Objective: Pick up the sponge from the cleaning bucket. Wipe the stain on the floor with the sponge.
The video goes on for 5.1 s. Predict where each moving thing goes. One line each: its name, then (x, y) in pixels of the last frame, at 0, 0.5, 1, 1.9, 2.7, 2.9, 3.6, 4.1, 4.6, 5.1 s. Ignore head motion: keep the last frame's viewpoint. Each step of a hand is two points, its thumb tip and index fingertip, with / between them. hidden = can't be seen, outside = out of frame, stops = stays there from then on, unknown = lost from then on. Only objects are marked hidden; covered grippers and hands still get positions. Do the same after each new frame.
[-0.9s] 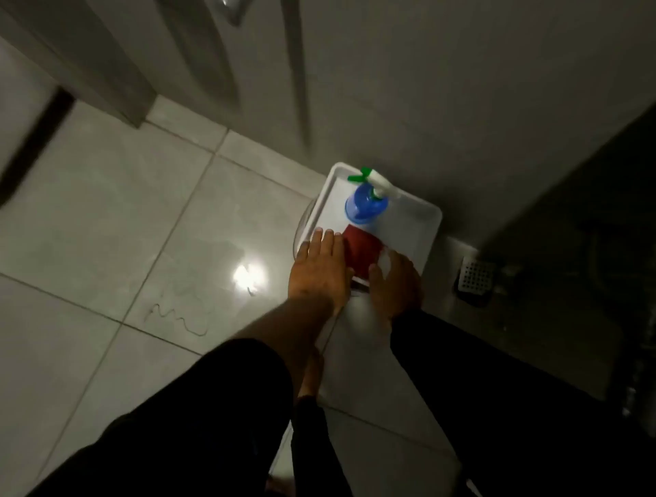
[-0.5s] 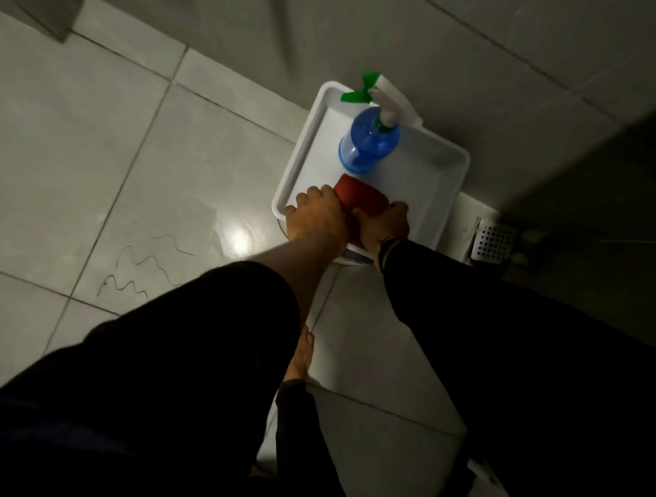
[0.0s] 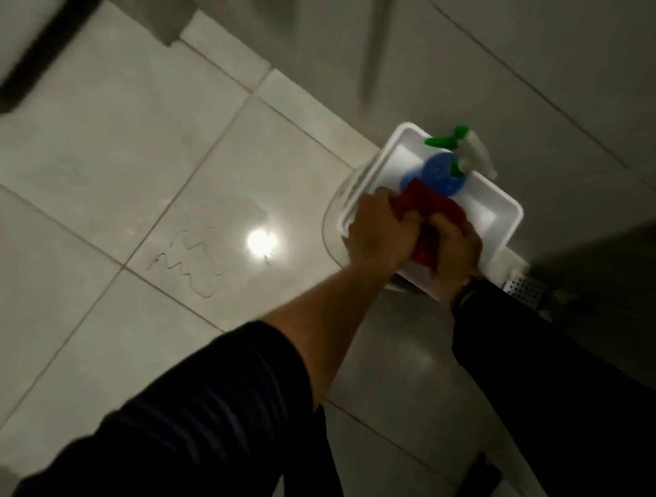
red sponge: (428, 217) (213, 272) (188, 245) (183, 314) (231, 278) (217, 221) (203, 241) (151, 230) (167, 290) (207, 315)
left hand: (405, 208)/(392, 200) (191, 278)/(184, 266) (144, 316)/(115, 308) (146, 319)/(117, 308) (144, 320)/(116, 309) (147, 320)/(118, 309) stops
right hand: (413, 220)/(420, 208) (214, 266)/(208, 260) (193, 255)/(182, 227) (187, 326)/(173, 308) (228, 284)/(236, 262) (215, 230)/(226, 201) (200, 238)/(192, 215) (150, 236)/(143, 209) (175, 292)/(158, 292) (217, 326)/(202, 329)

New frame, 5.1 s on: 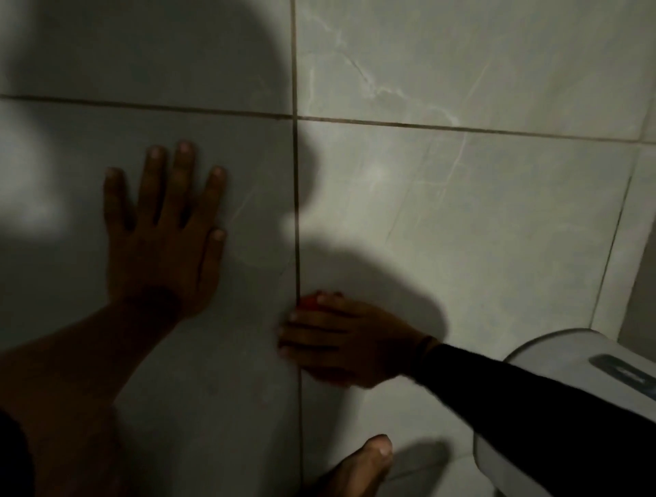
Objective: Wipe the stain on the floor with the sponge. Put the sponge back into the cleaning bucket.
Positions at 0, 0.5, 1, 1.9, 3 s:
red sponge: (326, 336) (348, 271) (321, 312) (266, 365) outside
left hand: (214, 230)/(207, 168) (214, 228)/(205, 165) (213, 228)/(202, 164) (228, 233)/(221, 168) outside
right hand: (313, 359)/(284, 335) (332, 287)/(330, 249) (295, 308)/(309, 268) (254, 394)/(247, 347) outside

